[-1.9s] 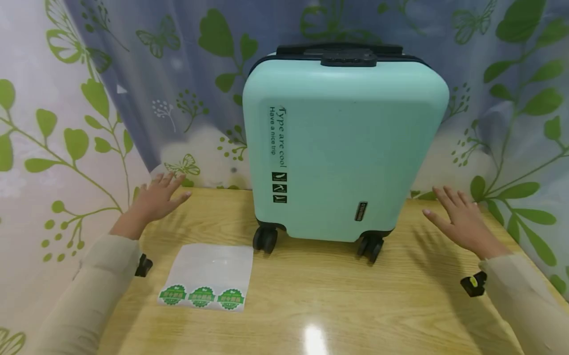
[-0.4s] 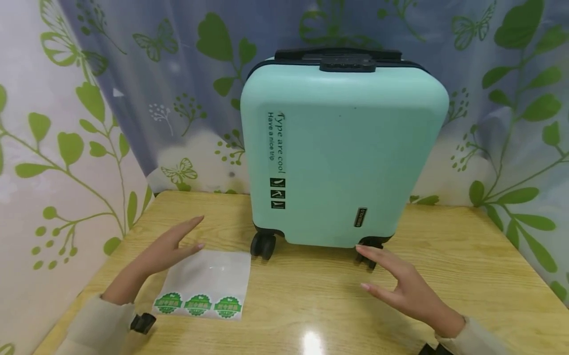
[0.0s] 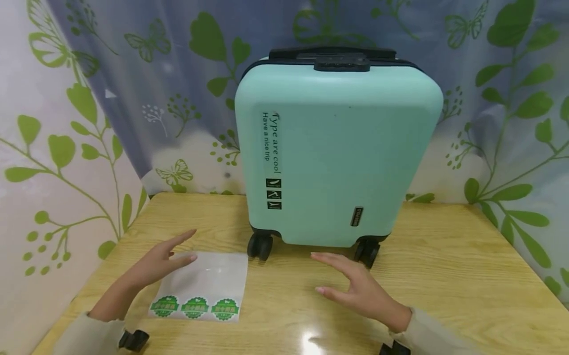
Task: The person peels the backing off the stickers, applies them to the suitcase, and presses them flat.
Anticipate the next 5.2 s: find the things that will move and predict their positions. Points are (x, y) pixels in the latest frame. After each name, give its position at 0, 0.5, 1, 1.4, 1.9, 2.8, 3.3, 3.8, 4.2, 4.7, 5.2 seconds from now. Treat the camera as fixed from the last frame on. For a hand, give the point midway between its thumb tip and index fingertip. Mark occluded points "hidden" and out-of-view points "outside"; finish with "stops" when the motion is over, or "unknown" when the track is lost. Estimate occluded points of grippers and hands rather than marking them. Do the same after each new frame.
white sticker backing sheet: (201, 285) (201, 285) (201, 285) (201, 284) (211, 288) (258, 302) (289, 301) (315, 295) (322, 293) stops
round green sticker: (164, 307) (164, 307) (164, 307) (164, 307) (175, 314) (224, 328) (257, 328) (285, 322) (293, 318) stops
left hand: (201, 239) (196, 245) (195, 253) (198, 263) (203, 274) (245, 289) (271, 289) (294, 284) (300, 282) (297, 276) (277, 284)
right hand: (312, 266) (261, 273) (228, 277) (226, 275) (242, 281) (287, 293) (313, 291) (336, 283) (343, 282) (344, 285) (335, 283)

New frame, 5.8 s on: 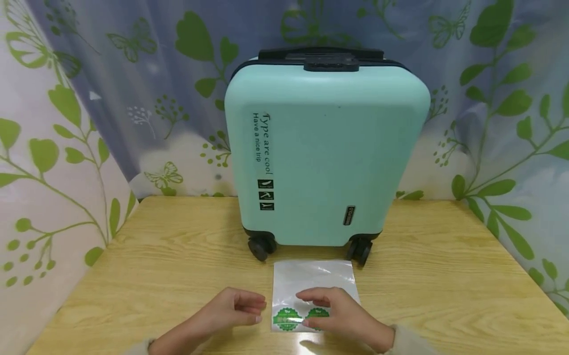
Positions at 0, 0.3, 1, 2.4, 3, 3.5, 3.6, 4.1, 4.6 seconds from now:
white sticker backing sheet: (317, 294) (317, 294) (317, 294) (320, 287) (319, 288) (323, 289) (322, 288) (307, 282) (305, 283)
round green sticker: (287, 319) (287, 319) (287, 319) (291, 306) stops
left hand: (265, 301) (265, 306) (268, 305) (280, 295) (279, 301) (281, 300) (281, 300) (283, 297) (286, 297)
right hand: (298, 302) (287, 313) (284, 319) (285, 301) (286, 302) (287, 300) (288, 300) (284, 299) (284, 297)

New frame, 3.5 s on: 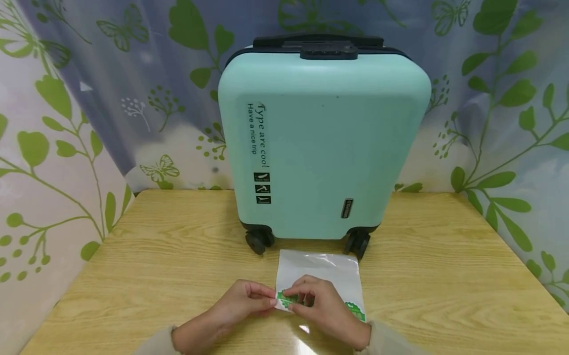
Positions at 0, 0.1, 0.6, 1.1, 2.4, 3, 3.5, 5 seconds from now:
white sticker backing sheet: (320, 283) (319, 282) (305, 277) (302, 278) (303, 275) (311, 286) (314, 294) (315, 292)
right hand: (284, 294) (285, 294) (282, 293) (281, 291) (287, 289) (288, 291) (288, 290) (298, 287)

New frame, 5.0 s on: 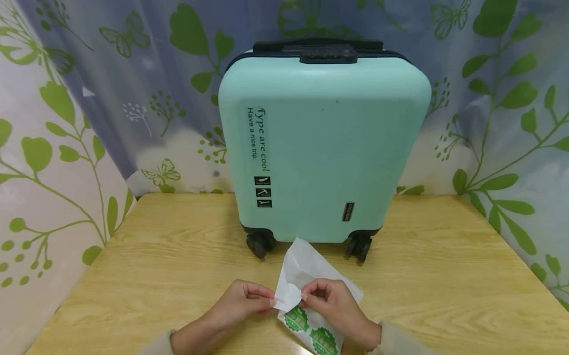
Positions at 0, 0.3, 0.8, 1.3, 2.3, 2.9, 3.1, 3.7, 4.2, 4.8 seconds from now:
white sticker backing sheet: (317, 296) (317, 296) (309, 274) (311, 303) stops
round green sticker: (293, 295) (294, 295) (311, 285) (314, 282) (317, 255) (316, 237) (314, 233) (309, 233) (306, 233) (308, 238)
left hand: (277, 295) (276, 294) (265, 293) (265, 301) (264, 280) (282, 255) (291, 247) (307, 234) stops
right hand: (299, 291) (302, 290) (322, 280) (324, 277) (328, 252) (328, 237) (327, 235) (321, 235) (316, 237) (311, 241)

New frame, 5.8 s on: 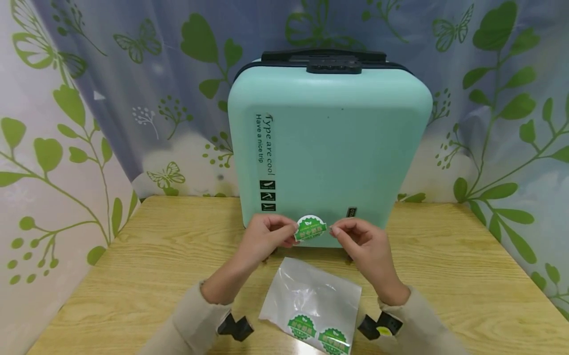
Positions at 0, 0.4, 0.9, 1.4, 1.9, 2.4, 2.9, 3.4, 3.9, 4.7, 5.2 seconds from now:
round green sticker: (310, 229) (309, 222) (310, 214) (315, 197) (312, 178) (313, 167) (317, 157) (323, 149) stops
left hand: (298, 225) (297, 220) (298, 213) (301, 202) (298, 185) (298, 173) (303, 162) (308, 156) stops
right hand: (330, 227) (324, 216) (323, 213) (328, 199) (324, 181) (324, 171) (329, 162) (335, 154) (335, 152) stops

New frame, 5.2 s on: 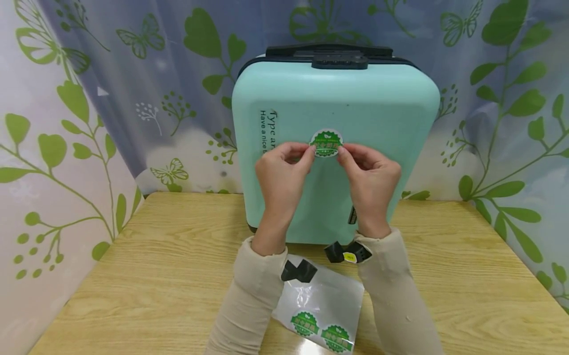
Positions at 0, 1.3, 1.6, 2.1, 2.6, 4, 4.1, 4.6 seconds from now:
left hand: (313, 148) (311, 150) (311, 151) (311, 150) (310, 152) (329, 141) (330, 141) (336, 139)

